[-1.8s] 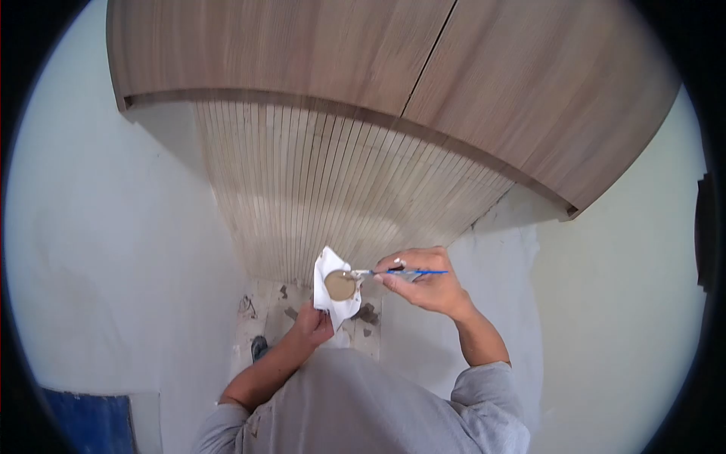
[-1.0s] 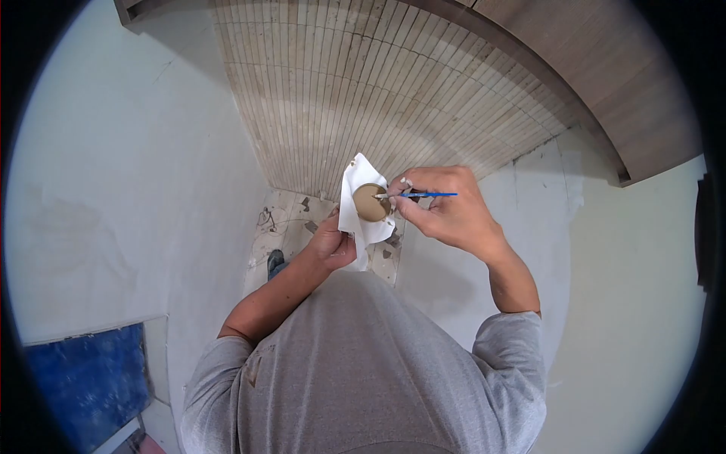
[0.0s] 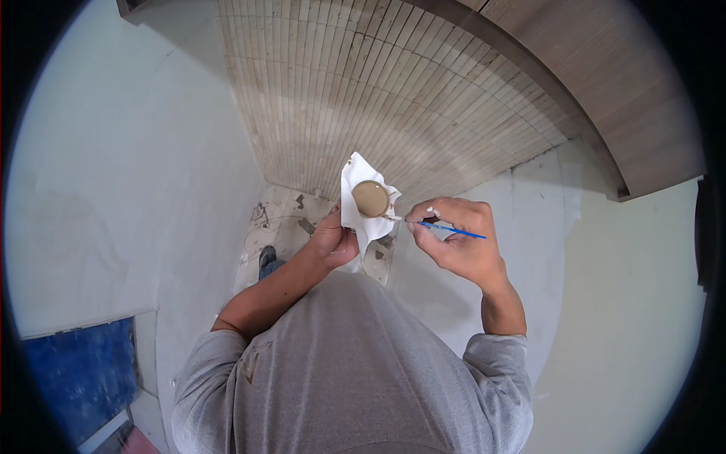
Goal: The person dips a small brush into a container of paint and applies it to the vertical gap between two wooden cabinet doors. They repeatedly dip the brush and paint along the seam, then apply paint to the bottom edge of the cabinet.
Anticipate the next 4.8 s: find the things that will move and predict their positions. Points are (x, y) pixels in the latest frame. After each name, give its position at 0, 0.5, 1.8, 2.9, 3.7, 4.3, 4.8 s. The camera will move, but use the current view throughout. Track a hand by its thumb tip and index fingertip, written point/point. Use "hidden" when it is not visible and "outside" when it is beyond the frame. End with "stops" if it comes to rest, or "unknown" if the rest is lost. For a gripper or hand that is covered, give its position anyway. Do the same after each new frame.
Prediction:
small blue-handled paintbrush: (434, 226) (584, 148) hidden hidden hidden hidden hidden
white cloth: (360, 217) (351, 217) stops
left hand: (348, 197)/(371, 187) (346, 198)/(376, 187) (339, 184)/(372, 177) (338, 188)/(369, 178) (337, 187)/(369, 177) (336, 183)/(368, 175) (345, 183)/(371, 181)
right hand: (419, 228)/(418, 221) (554, 138)/(559, 133) unknown

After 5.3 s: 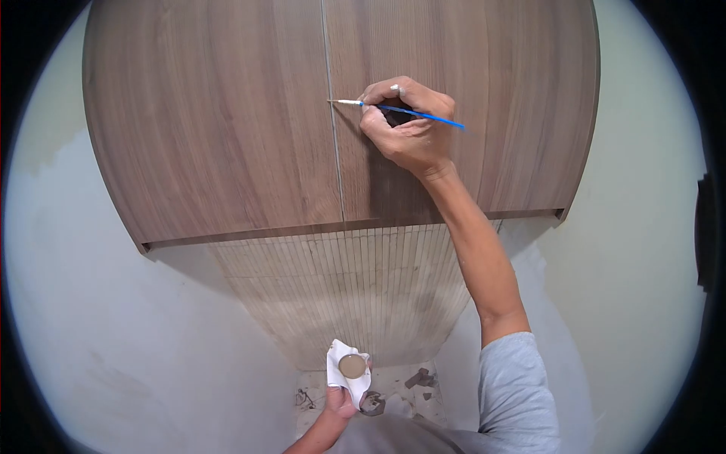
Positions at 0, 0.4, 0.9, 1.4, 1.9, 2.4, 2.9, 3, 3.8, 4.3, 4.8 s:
small blue-handled paintbrush: (398, 109) (401, 115) (399, 122) (400, 133) (396, 133) (399, 135) (443, 222) (449, 274) (423, 360) (415, 385) (388, 373)
right hand: (374, 108)/(375, 106) (379, 110)/(377, 111) (381, 121)/(376, 117) (380, 131)/(377, 129) (378, 132)/(375, 132) (382, 134)/(379, 132) (430, 224)/(431, 221) (433, 275)/(433, 270) (408, 362)/(409, 357) (400, 387)/(400, 383) (376, 376)/(374, 371)

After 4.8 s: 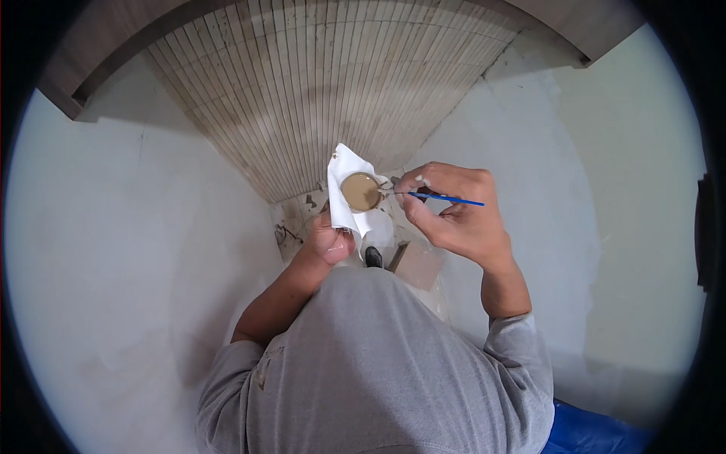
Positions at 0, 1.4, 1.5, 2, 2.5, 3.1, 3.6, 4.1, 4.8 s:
small blue-handled paintbrush: (430, 195) (446, 180) (471, 158) (553, 22) outside hidden outside outside outside
small round container of brown paint: (361, 192) (356, 180) (359, 178) (362, 172) (360, 177) (365, 169) (377, 166) stops
white cloth: (345, 209) (342, 197) (343, 194) (347, 191) (349, 195) (354, 185) (367, 184) stops
left hand: (328, 194)/(358, 177) (327, 175)/(361, 161) (330, 171)/(361, 159) (334, 166)/(358, 148) (331, 175)/(354, 155) (339, 163)/(362, 152) (352, 165)/(370, 148) (345, 165)/(367, 152) (346, 163)/(365, 150)
right hand: (413, 199)/(410, 191) (427, 183)/(429, 181) (447, 162)/(451, 157) (530, 11)/(541, 11) unknown

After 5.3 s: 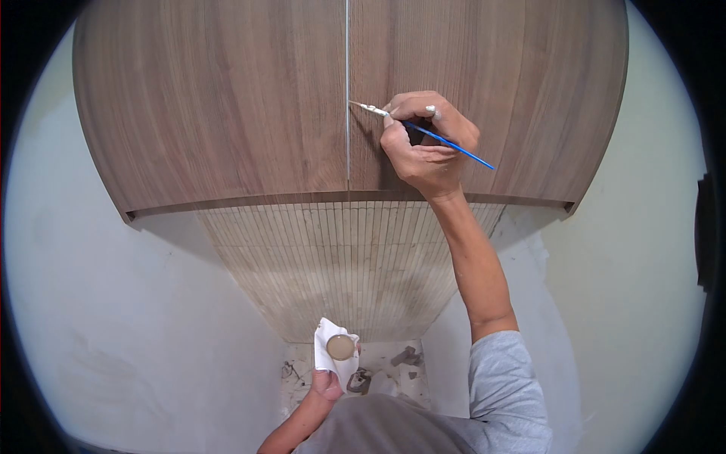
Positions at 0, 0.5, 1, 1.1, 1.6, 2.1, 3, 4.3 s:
small blue-handled paintbrush: (424, 132) (421, 135) (419, 139) (416, 135) (413, 136) (410, 142) (395, 142) (387, 162)
right hand: (396, 124)/(400, 121) (394, 128)/(397, 128) (394, 131)/(398, 131) (390, 127)/(393, 127) (384, 131)/(390, 128) (385, 132)/(388, 133) (371, 136)/(374, 135) (364, 156)/(364, 153)

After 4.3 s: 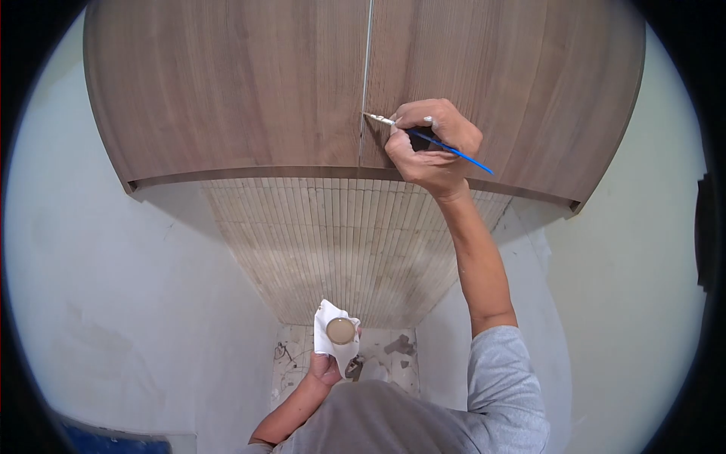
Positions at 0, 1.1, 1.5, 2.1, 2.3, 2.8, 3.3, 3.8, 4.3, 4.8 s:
small blue-handled paintbrush: (429, 138) (430, 140) (436, 139) (433, 138) (429, 144) (432, 148) (429, 148) (393, 264) (362, 317) (361, 317)
left hand: (321, 322)/(337, 314) (320, 324)/(339, 313) (322, 323)/(339, 312) (323, 323)/(342, 313) (318, 321)/(340, 314) (317, 322)/(340, 314) (321, 323)/(338, 313) (319, 325)/(341, 315) (325, 341)/(342, 324) (329, 338)/(342, 322)
right hand: (405, 130)/(407, 128) (410, 131)/(409, 129) (410, 126)/(417, 128) (412, 127)/(412, 124) (409, 134)/(410, 133) (408, 139)/(409, 140) (413, 143)/(409, 144) (376, 276)/(373, 273) (354, 321)/(350, 319) (354, 320)/(349, 319)

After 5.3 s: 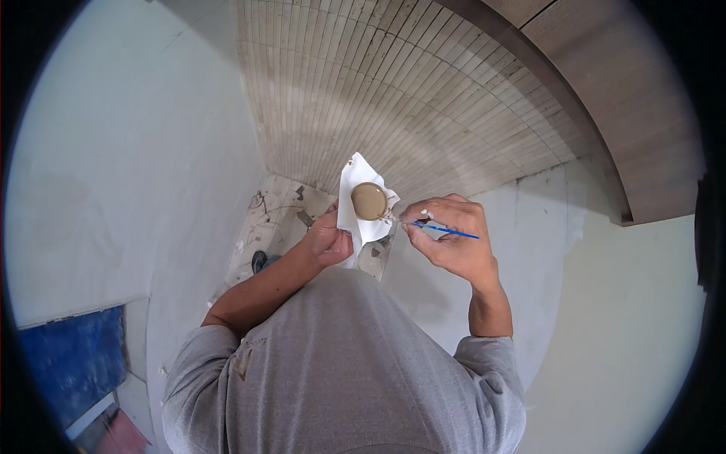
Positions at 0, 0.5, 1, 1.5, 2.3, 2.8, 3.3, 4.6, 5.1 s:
small blue-handled paintbrush: (431, 227) (500, 198) hidden hidden hidden hidden hidden hidden hidden
white cloth: (354, 218) (347, 217) (339, 215) (341, 210) (344, 211) (343, 214) stops
left hand: (348, 199)/(372, 186) (342, 190)/(374, 190) (336, 186)/(366, 184) (334, 179)/(366, 181) (338, 178)/(369, 178) (337, 179)/(368, 179) (336, 181)/(365, 178) (334, 184)/(364, 181) (335, 190)/(362, 179)
right hand: (414, 227)/(411, 220) (472, 194)/(476, 187) unknown

